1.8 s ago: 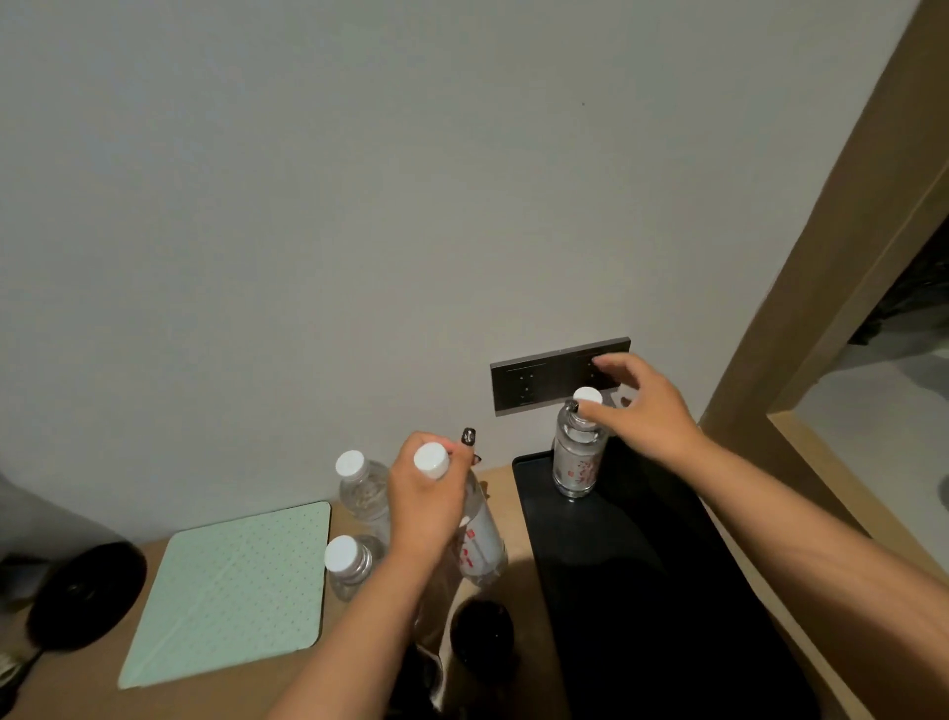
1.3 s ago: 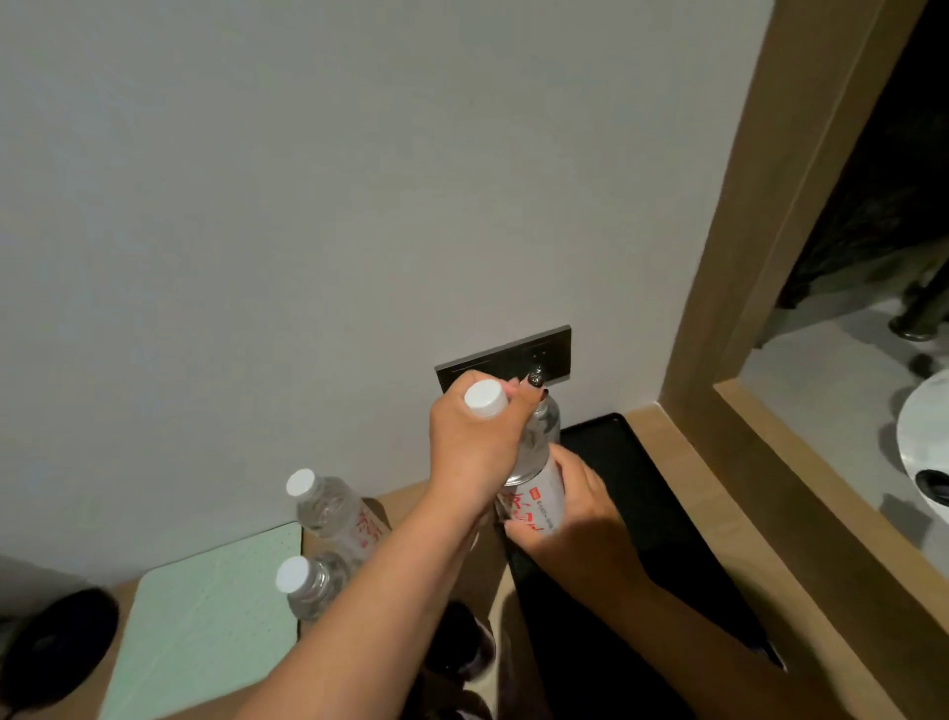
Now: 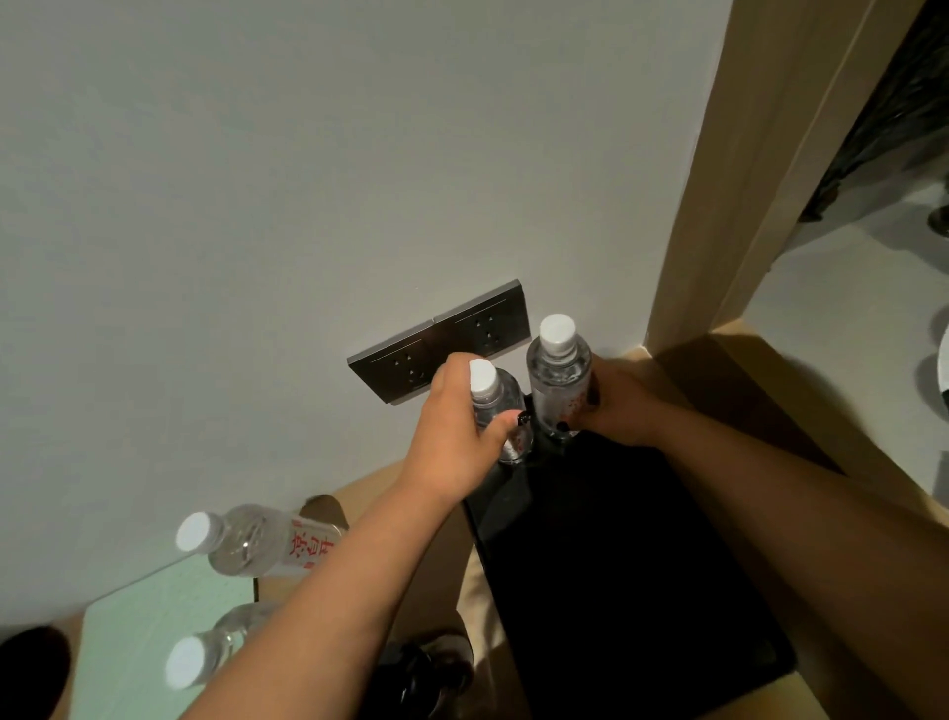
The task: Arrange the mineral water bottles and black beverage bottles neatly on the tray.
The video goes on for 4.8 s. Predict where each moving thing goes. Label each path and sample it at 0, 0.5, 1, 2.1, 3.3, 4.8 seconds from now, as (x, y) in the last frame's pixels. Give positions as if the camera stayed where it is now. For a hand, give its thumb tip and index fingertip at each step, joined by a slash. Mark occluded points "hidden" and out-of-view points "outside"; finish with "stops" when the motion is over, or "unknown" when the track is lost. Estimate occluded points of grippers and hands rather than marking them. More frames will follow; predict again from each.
clear water bottle with white cap: (267, 542) (267, 542) (267, 542) (261, 539) (537, 468) (528, 484)
clear water bottle with white cap: (230, 646) (230, 646) (230, 646) (230, 646) (230, 646) (253, 674)
left hand: (520, 412)/(492, 370) (519, 408)/(488, 365) (514, 417)/(431, 353) (209, 546)/(203, 522) (458, 445)/(448, 387) (257, 632)/(241, 598)
right hand: (562, 419)/(556, 359) (554, 417)/(553, 358) (566, 440)/(569, 370) (276, 671)/(269, 642) (518, 518)/(542, 447) (506, 575)/(566, 505)

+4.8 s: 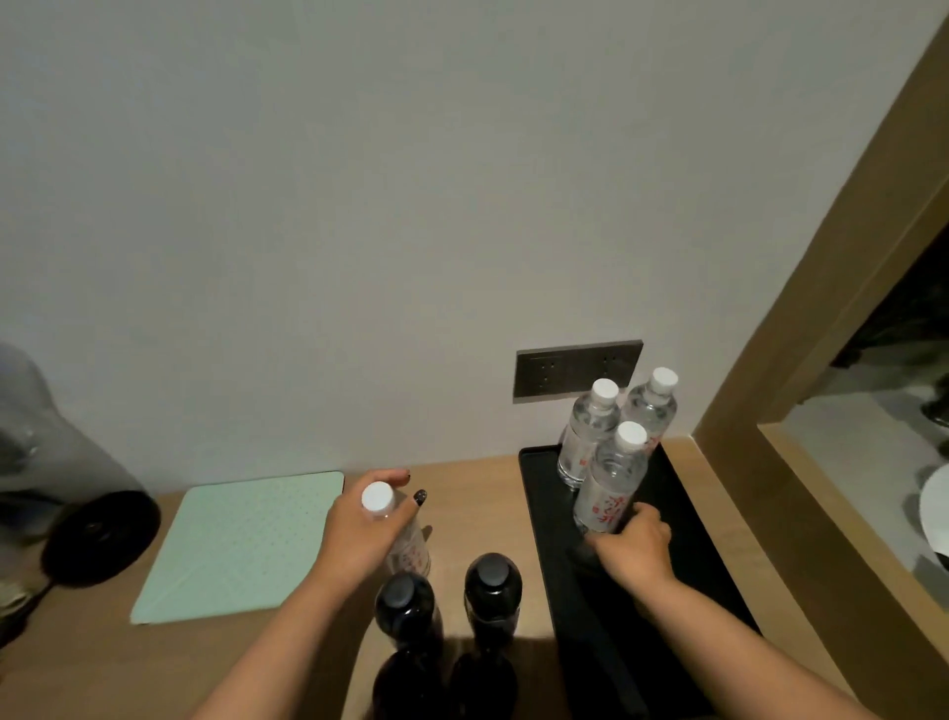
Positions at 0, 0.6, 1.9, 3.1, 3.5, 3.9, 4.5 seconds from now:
clear water bottle with white cap: (397, 534) (385, 538) (710, 483) (674, 475) stops
black beverage bottle: (492, 598) (492, 598) (492, 598) (492, 598) (492, 598) (500, 596) (586, 572)
left hand: (414, 503)/(410, 475) (378, 500)/(370, 507) (633, 421)/(644, 410) (623, 468)/(643, 412) (552, 525)/(557, 487) (522, 581)/(519, 547) (616, 554)/(600, 505)
right hand: (584, 538)/(634, 507) (529, 533)/(578, 479) (677, 520)/(704, 463) (646, 510)/(675, 468) (641, 536)/(685, 512) (575, 583)/(608, 537) (565, 604)/(604, 536)

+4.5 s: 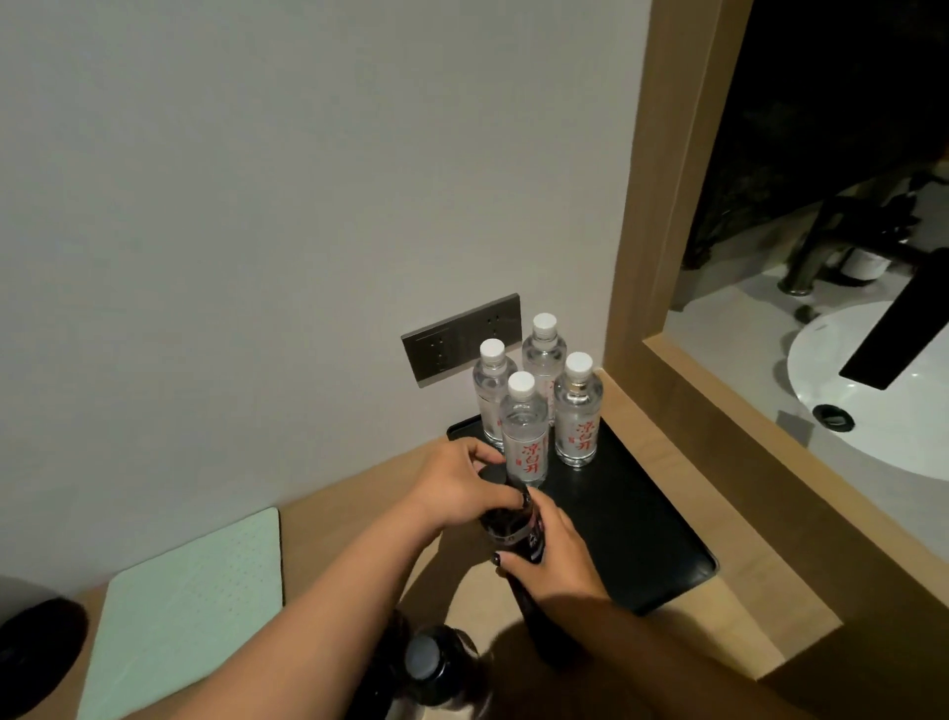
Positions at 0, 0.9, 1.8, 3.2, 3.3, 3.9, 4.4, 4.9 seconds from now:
black beverage bottle: (513, 523) (554, 482) (553, 482) (553, 482) (553, 482) (553, 482) (547, 479) (534, 469)
black beverage bottle: (442, 668) (442, 668) (442, 666) (623, 478) (613, 470) (616, 458) (616, 473) (616, 473)
black beverage bottle: (358, 623) (358, 623) (358, 623) (471, 559) (494, 566) (587, 559) (592, 557) (596, 527)
left hand: (524, 498)/(505, 458) (462, 506)/(463, 486) (332, 583)/(336, 544) (481, 556)/(441, 525) (506, 563)/(465, 532) (607, 567)/(565, 528) (616, 554)/(563, 524) (606, 545)/(575, 502)
right hand: (497, 558)/(522, 484) (544, 515)/(567, 464) outside/(424, 606) (617, 481)/(626, 438) (605, 476)/(610, 431) (605, 479)/(608, 406) (561, 466)/(530, 457) (548, 466)/(518, 445)

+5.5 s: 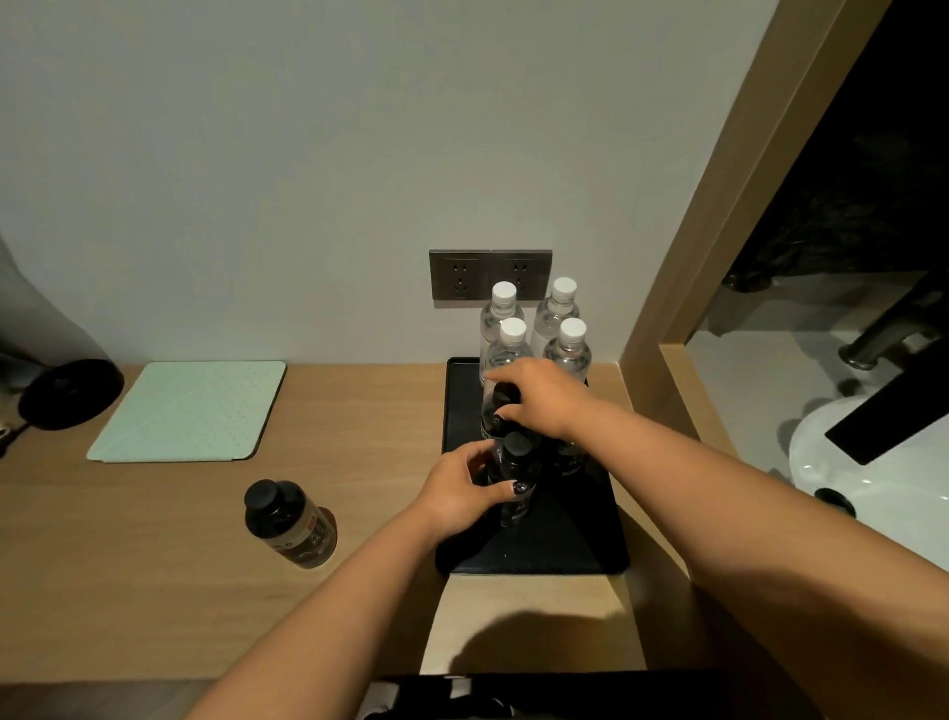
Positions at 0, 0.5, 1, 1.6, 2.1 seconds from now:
black beverage bottle: (515, 474) (492, 481) (492, 481) (492, 481) (513, 470)
black beverage bottle: (291, 523) (291, 523) (293, 526) (454, 530) (608, 508)
left hand: (520, 490)/(507, 444) (270, 457)/(279, 429) (281, 513)/(292, 484) (450, 513)/(464, 486) (529, 460)/(527, 416)
right hand: (500, 408)/(483, 366) (417, 414)/(428, 352) (305, 561)/(331, 493) (415, 569)/(447, 510) (572, 531)/(604, 492)

